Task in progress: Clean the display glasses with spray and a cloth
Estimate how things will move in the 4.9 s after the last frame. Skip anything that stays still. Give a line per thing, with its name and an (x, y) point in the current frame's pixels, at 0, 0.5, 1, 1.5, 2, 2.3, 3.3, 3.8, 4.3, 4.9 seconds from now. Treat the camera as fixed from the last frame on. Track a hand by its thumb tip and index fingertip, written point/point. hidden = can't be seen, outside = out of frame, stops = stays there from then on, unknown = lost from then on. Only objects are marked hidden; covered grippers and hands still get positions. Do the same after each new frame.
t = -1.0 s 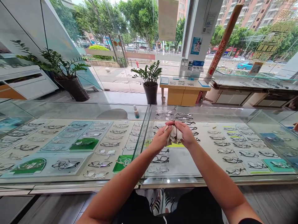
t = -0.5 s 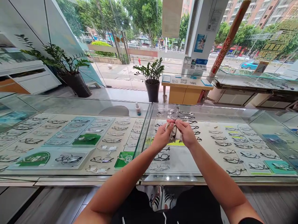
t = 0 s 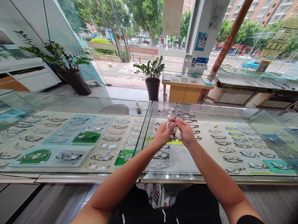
beige cleaning cloth: (173, 131) (167, 122) (179, 129) (147, 122) (127, 123) stops
thin dark-rimmed glasses: (174, 124) (184, 117) (187, 114) (197, 109) (184, 123) (172, 123) (176, 130) (173, 89) (179, 79) (181, 82)
left hand: (175, 123)/(176, 127) (159, 113)/(166, 115) (181, 131)/(188, 123) (131, 100)/(143, 100) (154, 113)/(145, 100) (174, 129)/(169, 111) (173, 130)/(172, 117) (162, 91)/(150, 76) (173, 86)/(154, 66) (177, 89)/(158, 72)
right hand: (175, 120)/(170, 120) (188, 113)/(182, 114) (184, 117)/(179, 120) (194, 111)/(190, 112) (184, 120)/(179, 125) (181, 124)/(176, 131) (182, 126)/(181, 135) (200, 97)/(194, 95) (186, 93)/(200, 74) (189, 91)/(198, 77)

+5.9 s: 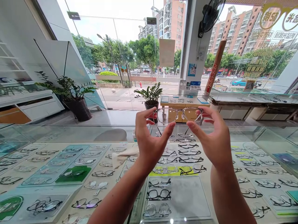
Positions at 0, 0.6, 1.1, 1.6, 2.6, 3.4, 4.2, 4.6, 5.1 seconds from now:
left hand: (172, 123)/(156, 109) (173, 124)/(157, 109) (172, 123)/(157, 108) (173, 122)/(159, 110) (172, 123)/(156, 108) (173, 122)/(158, 108) (174, 123)/(158, 110) (175, 122)/(163, 111) (175, 123)/(159, 111)

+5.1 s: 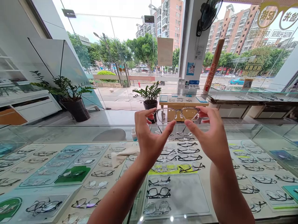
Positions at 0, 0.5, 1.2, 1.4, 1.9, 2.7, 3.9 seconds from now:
thin dark-rimmed glasses: (177, 114) (172, 113) (173, 113) (173, 113) (174, 116) (174, 123) (174, 114)
left hand: (173, 122)/(157, 110) (169, 119)/(151, 104) (168, 121)/(148, 104) (168, 121)/(149, 103) (170, 120)/(156, 101) (174, 127)/(172, 107) (179, 124)/(179, 125)
right hand: (186, 120)/(195, 108) (180, 122)/(193, 107) (200, 113)/(196, 108) (201, 114)/(194, 110) (198, 115)/(191, 112) (183, 124)/(180, 126) (179, 120)/(177, 122)

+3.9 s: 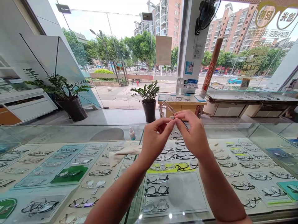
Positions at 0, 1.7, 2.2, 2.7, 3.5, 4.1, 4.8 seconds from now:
thin dark-rimmed glasses: (171, 113) hidden hidden hidden (160, 134) stops
rose-gold round glasses with tag: hidden (164, 133) (164, 133) (164, 132) (172, 115) (174, 106) (172, 115)
left hand: (176, 122)/(177, 124) (161, 145)/(162, 144) (161, 144)/(162, 143) (161, 136)/(162, 135) (168, 120)/(168, 121) (165, 119)/(166, 119) (173, 121)/(172, 121)

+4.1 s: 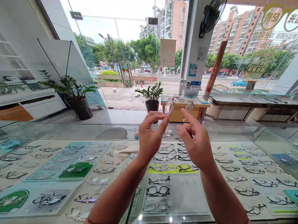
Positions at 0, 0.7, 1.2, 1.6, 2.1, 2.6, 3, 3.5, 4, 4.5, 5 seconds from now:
rose-gold round glasses with tag: (177, 107) (176, 116) (176, 119) (180, 119) (178, 120) (178, 120) (180, 119) (173, 123) (172, 124) (183, 115) (186, 114)
small spray bottle: (136, 133) (136, 133) (136, 133) (136, 134) (137, 135) (138, 130) (151, 114) (156, 121) (158, 122) (161, 124) (139, 112)
left hand: (169, 119)/(169, 120) (176, 122)/(175, 121) (173, 120)/(176, 122) (152, 111)/(154, 111) (145, 131)/(140, 129) (145, 126)/(140, 126) (148, 108)/(159, 105) (152, 108)/(160, 126) (158, 112)/(162, 125) (165, 118)/(164, 131) (143, 114)/(143, 113)
right hand: (178, 126)/(181, 109) (173, 128)/(170, 120) (172, 125)/(170, 123) (178, 123)/(175, 123) (178, 124)/(175, 124) (178, 125)/(173, 125) (180, 122)/(176, 123) (173, 124)/(169, 128) (172, 124)/(167, 127) (183, 114)/(178, 116) (188, 112)/(182, 113)

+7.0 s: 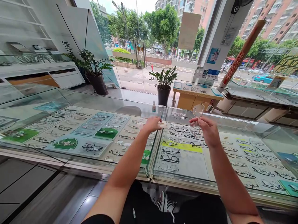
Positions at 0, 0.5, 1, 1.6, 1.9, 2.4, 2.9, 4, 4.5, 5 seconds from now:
beige cleaning cloth: (162, 125) (164, 118) (174, 118) (176, 117) (179, 115) (264, 104) (242, 115) (198, 122) (201, 119) (194, 123)
rose-gold round glasses with tag: (197, 119) (194, 123) (192, 124) (191, 125) (191, 125) (191, 125) (194, 125) (188, 128) (186, 128) (186, 128)
left hand: (161, 129)/(160, 125) (161, 116)/(160, 117) (162, 111)/(159, 113) (159, 107)/(159, 112) (159, 106)/(159, 112) (174, 107)/(169, 111) (180, 113)/(179, 116) (184, 119)/(181, 124) (181, 116)/(178, 120) (184, 120)/(184, 122)
right hand: (198, 120)/(193, 122) (194, 122)/(190, 123) (193, 123)/(188, 124) (192, 123)/(187, 126) (191, 123)/(187, 126) (193, 124)/(187, 127) (195, 125)/(189, 128) (188, 128)/(182, 132) (186, 128)/(181, 132) (185, 129)/(180, 132)

